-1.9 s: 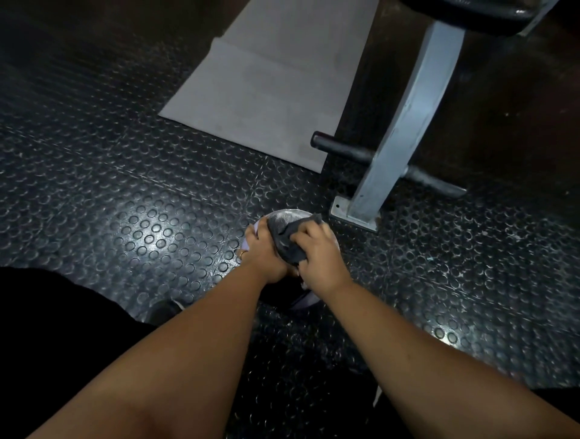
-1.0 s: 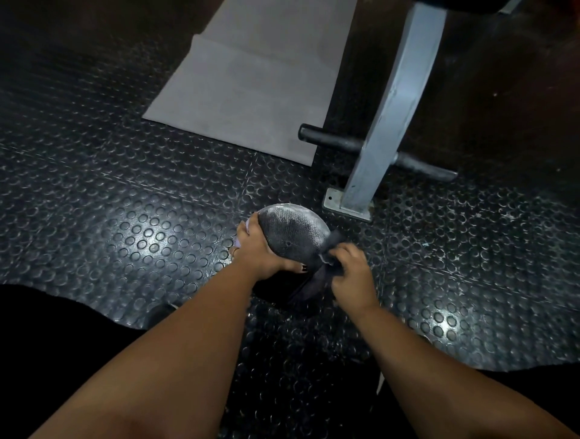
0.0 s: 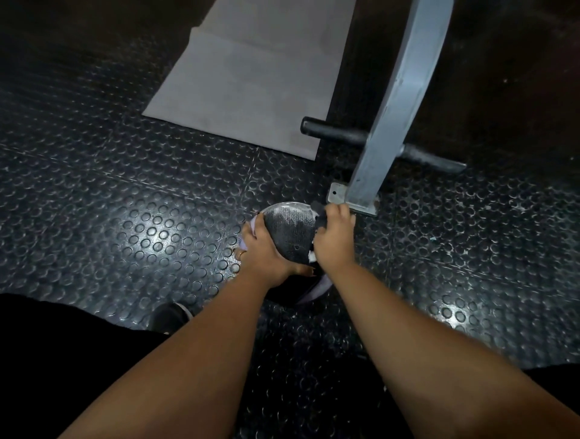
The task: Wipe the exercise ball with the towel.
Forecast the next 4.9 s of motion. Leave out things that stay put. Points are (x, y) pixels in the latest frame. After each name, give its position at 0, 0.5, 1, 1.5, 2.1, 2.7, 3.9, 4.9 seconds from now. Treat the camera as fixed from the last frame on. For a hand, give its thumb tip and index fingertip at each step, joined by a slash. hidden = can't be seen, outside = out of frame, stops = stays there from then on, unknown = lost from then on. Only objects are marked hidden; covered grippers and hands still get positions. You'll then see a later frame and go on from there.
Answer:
black and purple exercise ball: (289, 253) (289, 254) (287, 246) (290, 246) (292, 247) (282, 251) (270, 248) (268, 247)
gray towel with black and white stripes: (322, 224) (321, 220) (321, 242) (323, 215) (326, 214) (331, 247) (301, 216) (308, 220)
left hand: (313, 271)/(260, 212) (309, 272)/(257, 215) (310, 255)/(257, 207) (309, 256)/(256, 208) (311, 258)/(257, 211) (288, 267)/(242, 219) (293, 270)/(231, 212) (297, 268)/(233, 210)
right hand: (327, 229)/(323, 212) (327, 219)/(325, 207) (323, 265)/(319, 247) (329, 216)/(324, 202) (332, 213)/(326, 199) (332, 248)/(326, 237) (307, 213)/(296, 197) (314, 222)/(305, 206)

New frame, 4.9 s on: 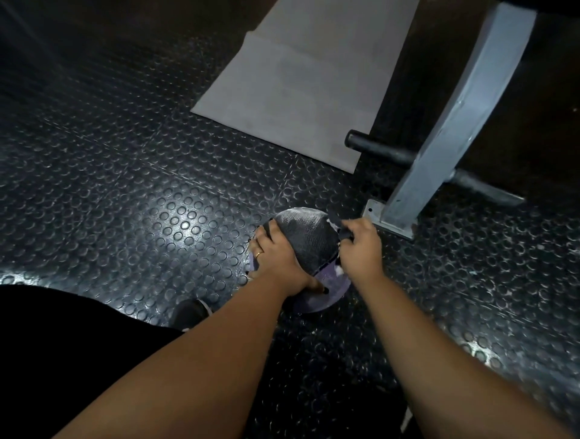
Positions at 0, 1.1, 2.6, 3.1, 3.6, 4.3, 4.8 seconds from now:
black and purple exercise ball: (300, 260) (309, 266) (314, 276) stops
gray towel with black and white stripes: (343, 237) (337, 248) (346, 267) (356, 247) (331, 264) (340, 260) (347, 240)
left hand: (327, 287)/(269, 218) (325, 297)/(283, 228) (320, 316)/(299, 236) (324, 328)/(293, 249) (324, 310)/(300, 236) (319, 310)/(304, 230) (327, 326)/(301, 243)
right hand: (350, 240)/(342, 222) (340, 268)/(329, 243) (348, 274)/(345, 253) (360, 244)/(354, 235) (338, 279)/(329, 255) (345, 266)/(341, 249) (353, 237)/(347, 227)

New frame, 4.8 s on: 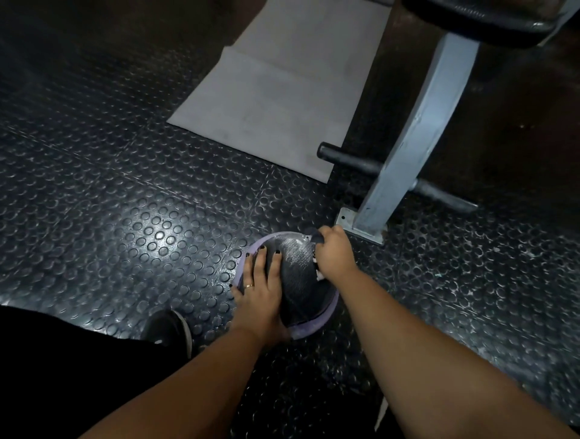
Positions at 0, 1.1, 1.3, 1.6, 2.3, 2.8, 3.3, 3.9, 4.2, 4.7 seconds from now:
gray towel with black and white stripes: (319, 246) (358, 273) (371, 251) (288, 267) (294, 269) (303, 251) (304, 272) (294, 248) (296, 276) (289, 249)
left hand: (300, 330)/(273, 250) (314, 286)/(247, 249) (313, 290)/(249, 248) (308, 302)/(254, 245) (302, 292)/(260, 240) (318, 308)/(264, 243) (311, 298)/(268, 237) (321, 301)/(270, 238) (296, 278)/(268, 237) (322, 301)/(265, 242)
right hand: (324, 243)/(319, 234) (359, 277)/(348, 263) (366, 261)/(372, 251) (297, 276)/(295, 263) (296, 275)/(289, 268) (299, 232)/(298, 230) (304, 273)/(295, 260) (294, 237)/(288, 233) (300, 276)/(289, 269) (286, 235)/(284, 230)

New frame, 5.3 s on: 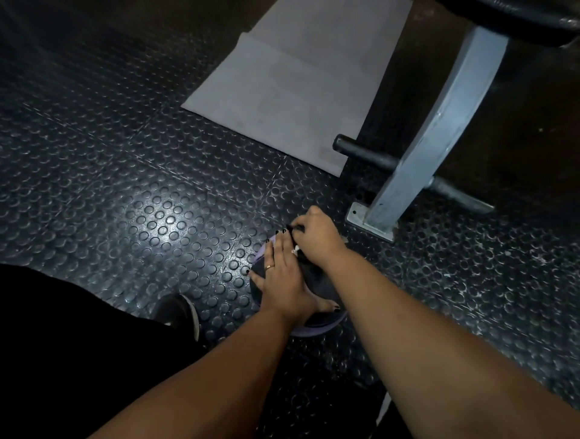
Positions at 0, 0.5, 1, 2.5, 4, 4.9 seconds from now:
black and purple exercise ball: (301, 282) (300, 278) (298, 277) (296, 277) (284, 265) (300, 269)
gray towel with black and white stripes: (297, 241) (310, 255) (311, 237) (314, 236) (312, 257) (325, 286)
left hand: (339, 303)/(281, 232) (306, 265)/(279, 226) (325, 294)/(275, 228) (319, 291)/(266, 232) (304, 264)/(268, 226) (324, 265)/(278, 218)
right hand: (294, 224)/(290, 222) (308, 267)/(303, 256) (309, 222)/(306, 219) (314, 222)/(314, 217) (313, 248)/(312, 245) (332, 282)/(335, 284)

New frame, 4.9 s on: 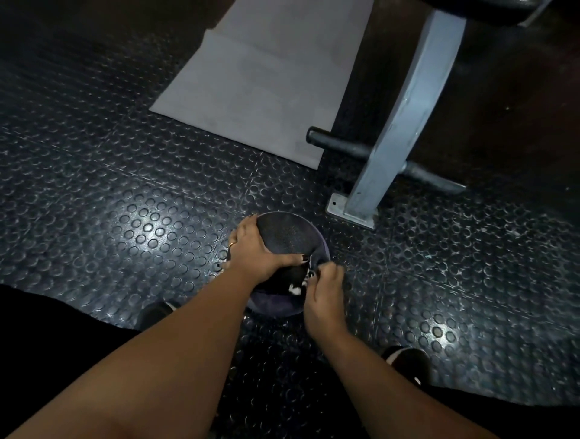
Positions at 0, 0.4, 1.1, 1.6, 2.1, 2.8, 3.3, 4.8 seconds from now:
black and purple exercise ball: (281, 264) (277, 273) (268, 280) (269, 274) (269, 273) (261, 271) (262, 271) (265, 265)
gray towel with black and white stripes: (306, 279) (344, 244) (265, 236) (303, 277) (278, 234) (278, 253) (262, 225) (295, 230)
left hand: (304, 258)/(256, 216) (292, 288)/(258, 226) (292, 303)/(251, 224) (287, 288)/(253, 219) (288, 286)/(251, 220) (274, 278)/(241, 219) (283, 278)/(236, 223) (284, 257)/(231, 226)
right hand: (314, 275)/(316, 276) (349, 242)/(351, 225) (268, 221)/(268, 217) (298, 285)/(308, 283) (278, 219)/(279, 216) (276, 264)/(270, 247) (267, 215)/(259, 211) (302, 225)/(295, 221)

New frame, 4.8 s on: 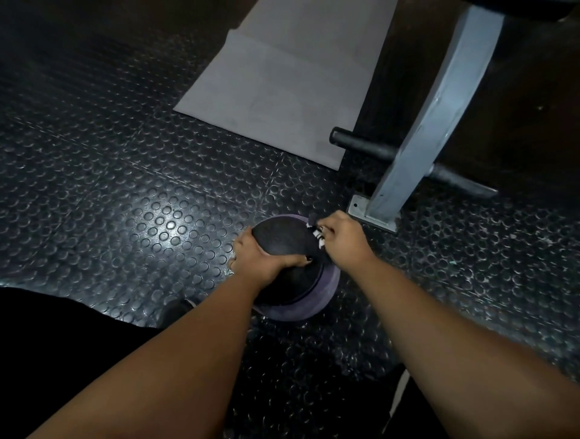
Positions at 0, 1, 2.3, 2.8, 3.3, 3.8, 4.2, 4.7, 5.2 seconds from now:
black and purple exercise ball: (288, 267) (290, 260) (294, 256) (293, 259) (309, 254) (307, 251) (307, 253) (301, 248) (290, 251)
gray towel with black and white stripes: (318, 232) (325, 248) (314, 219) (305, 223) (334, 213) (321, 222) (317, 220) (373, 264) (364, 238)
left hand: (308, 259)/(254, 226) (311, 231)/(247, 227) (311, 224)/(243, 233) (320, 274)/(271, 215) (346, 261)/(303, 204) (339, 252)/(294, 201) (341, 255)/(294, 204) (328, 245)/(272, 204) (299, 233)/(291, 207)
right hand: (326, 228)/(319, 223) (330, 251)/(324, 247) (320, 204)/(317, 202) (299, 219)/(308, 205) (336, 205)/(343, 207) (326, 215)/(320, 204) (319, 214)/(310, 205) (381, 256)/(374, 251) (363, 218)/(362, 215)

